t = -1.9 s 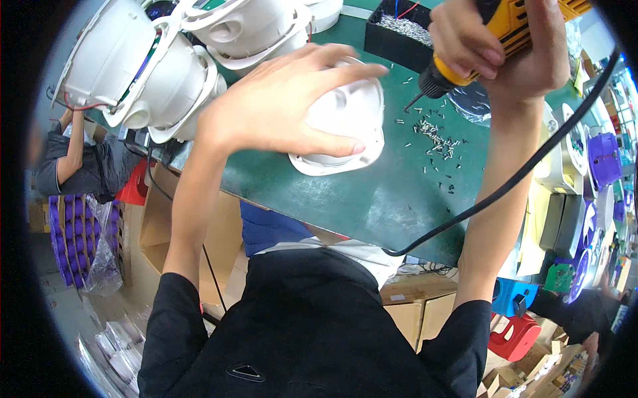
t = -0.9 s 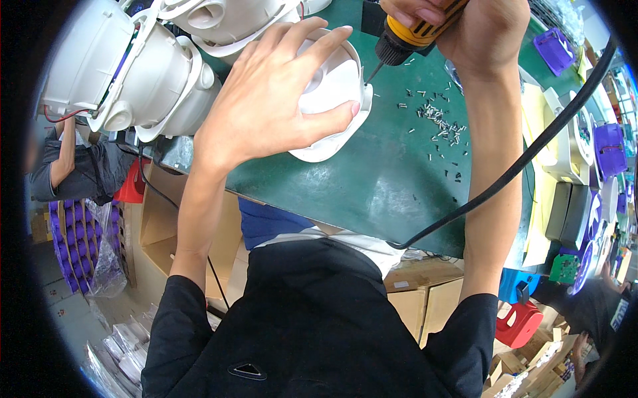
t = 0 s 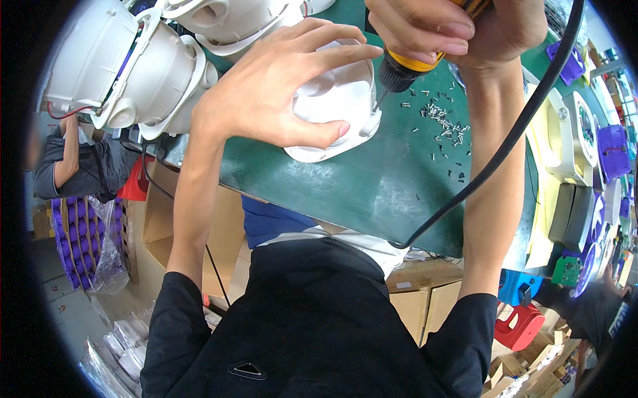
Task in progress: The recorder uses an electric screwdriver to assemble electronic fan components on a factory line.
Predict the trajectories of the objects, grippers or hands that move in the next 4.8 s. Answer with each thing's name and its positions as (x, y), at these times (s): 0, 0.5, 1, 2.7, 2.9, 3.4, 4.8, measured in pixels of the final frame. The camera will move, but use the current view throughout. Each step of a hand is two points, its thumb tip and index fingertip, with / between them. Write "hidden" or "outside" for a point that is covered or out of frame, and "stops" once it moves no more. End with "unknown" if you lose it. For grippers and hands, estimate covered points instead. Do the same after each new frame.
yellow and black electric screwdriver: (439, 30) outside outside outside outside outside outside
white plastic fan housing: (329, 99) (329, 98) (309, 80) (316, 98) (313, 98) (317, 98) (289, 121)
left hand: (327, 124)/(368, 54) (343, 115)/(360, 42) (378, 96)/(378, 82) (329, 117)/(352, 49) (327, 115)/(350, 47) (329, 117)/(354, 49) (290, 121)/(276, 24)

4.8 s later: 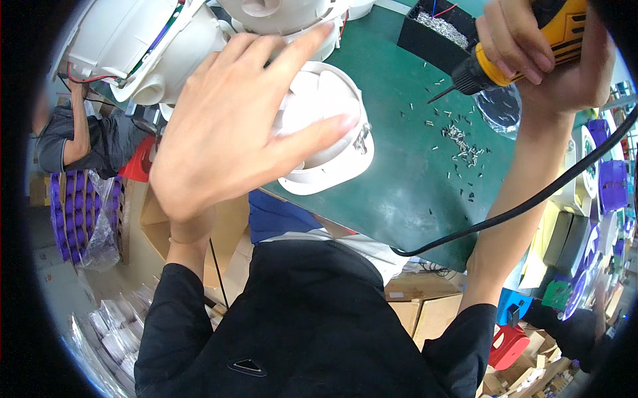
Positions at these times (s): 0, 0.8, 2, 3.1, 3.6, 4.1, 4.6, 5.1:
yellow and black electric screwdriver: (548, 38) (496, 71) (533, 44) (540, 69) (532, 50) (538, 91) (545, 111) (550, 80)
left hand: (325, 126)/(323, 27) (308, 166)/(358, 94) (306, 172)/(348, 92) (334, 141)/(346, 114) (309, 182)/(319, 164) (353, 139)/(361, 124) (365, 133)/(395, 121) (255, 159)/(247, 147)

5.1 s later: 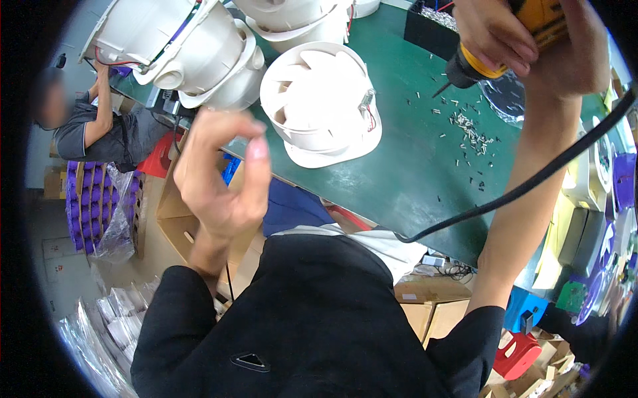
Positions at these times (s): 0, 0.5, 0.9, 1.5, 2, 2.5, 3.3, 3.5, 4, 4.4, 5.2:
yellow and black electric screwdriver: (523, 28) (570, 4) hidden hidden hidden hidden hidden hidden hidden (550, 13) (532, 12)
white plastic fan housing: (319, 104) (300, 135) (297, 138) (527, 10) (533, 8) (546, 4) stops
white plastic fan housing with display board: (138, 25) (138, 25) (138, 25) (138, 25) (138, 25) (138, 25) (150, 7) (112, 4) (377, 140) (388, 158) (387, 160)
left hand: (261, 139)/(252, 126) (268, 171)/(256, 156) (271, 185)/(288, 174) outside/(478, 10) (491, 19)/(492, 18) (447, 66)/(460, 54) (124, 27)/(109, 20) (112, 44)/(83, 43) (340, 203)/(333, 154) (350, 213)/(348, 160) (351, 218)/(347, 163)

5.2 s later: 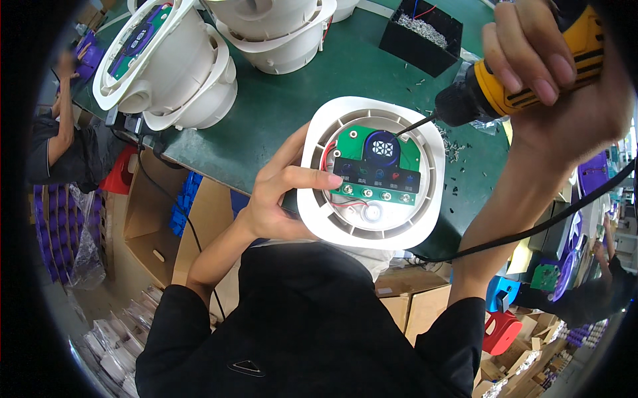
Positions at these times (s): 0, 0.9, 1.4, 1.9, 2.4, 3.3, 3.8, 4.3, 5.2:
yellow and black electric screwdriver: (543, 68) (571, 79) (490, 55) (488, 22) hidden (606, 103) (585, 104) (559, 107) (504, 105)
white plastic fan housing with display board: (371, 173) (376, 172) (386, 168) (384, 166) (384, 158) (372, 165) (376, 151) (337, 117) (344, 119)
left hand: (339, 232)/(338, 181) (346, 233)/(332, 163) (350, 225)/(346, 163) (346, 221)/(349, 170) (349, 212)/(353, 159) (327, 182)/(333, 168) (333, 201)/(366, 173) (278, 117)/(292, 114) (349, 143)/(379, 82)

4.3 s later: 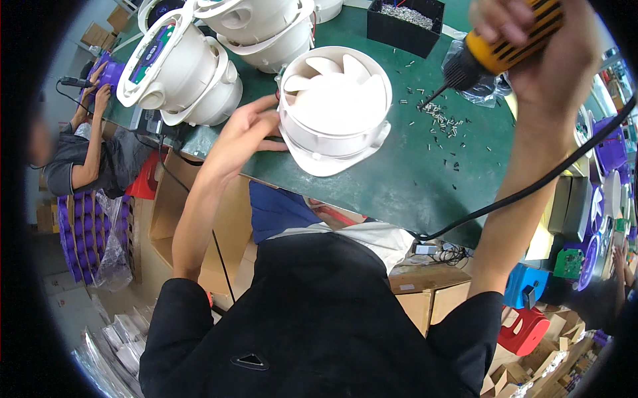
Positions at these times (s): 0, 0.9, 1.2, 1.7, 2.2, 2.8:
yellow and black electric screwdriver: (513, 35) (443, 44) (437, 45) (429, 50) hidden hidden
left hand: (277, 110)/(292, 108) (337, 124)/(358, 65) (338, 126)/(357, 67) (346, 131)/(363, 71) stops

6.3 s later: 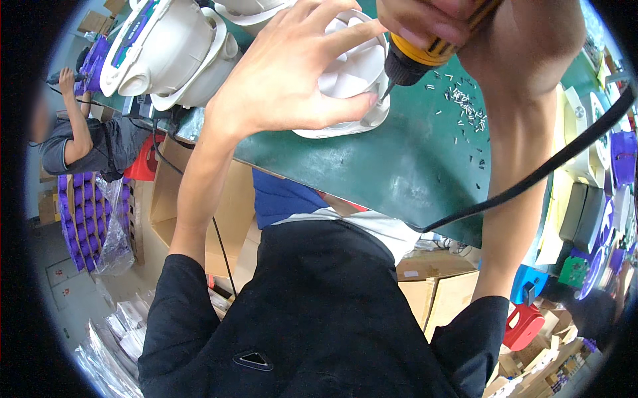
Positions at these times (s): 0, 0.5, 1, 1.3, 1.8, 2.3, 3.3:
left hand: (348, 98)/(356, 40) (348, 102)/(388, 32) (324, 110)/(368, 31) (338, 97)/(370, 21) (330, 97)/(358, 20) (333, 97)/(357, 22) (338, 95)/(374, 27)

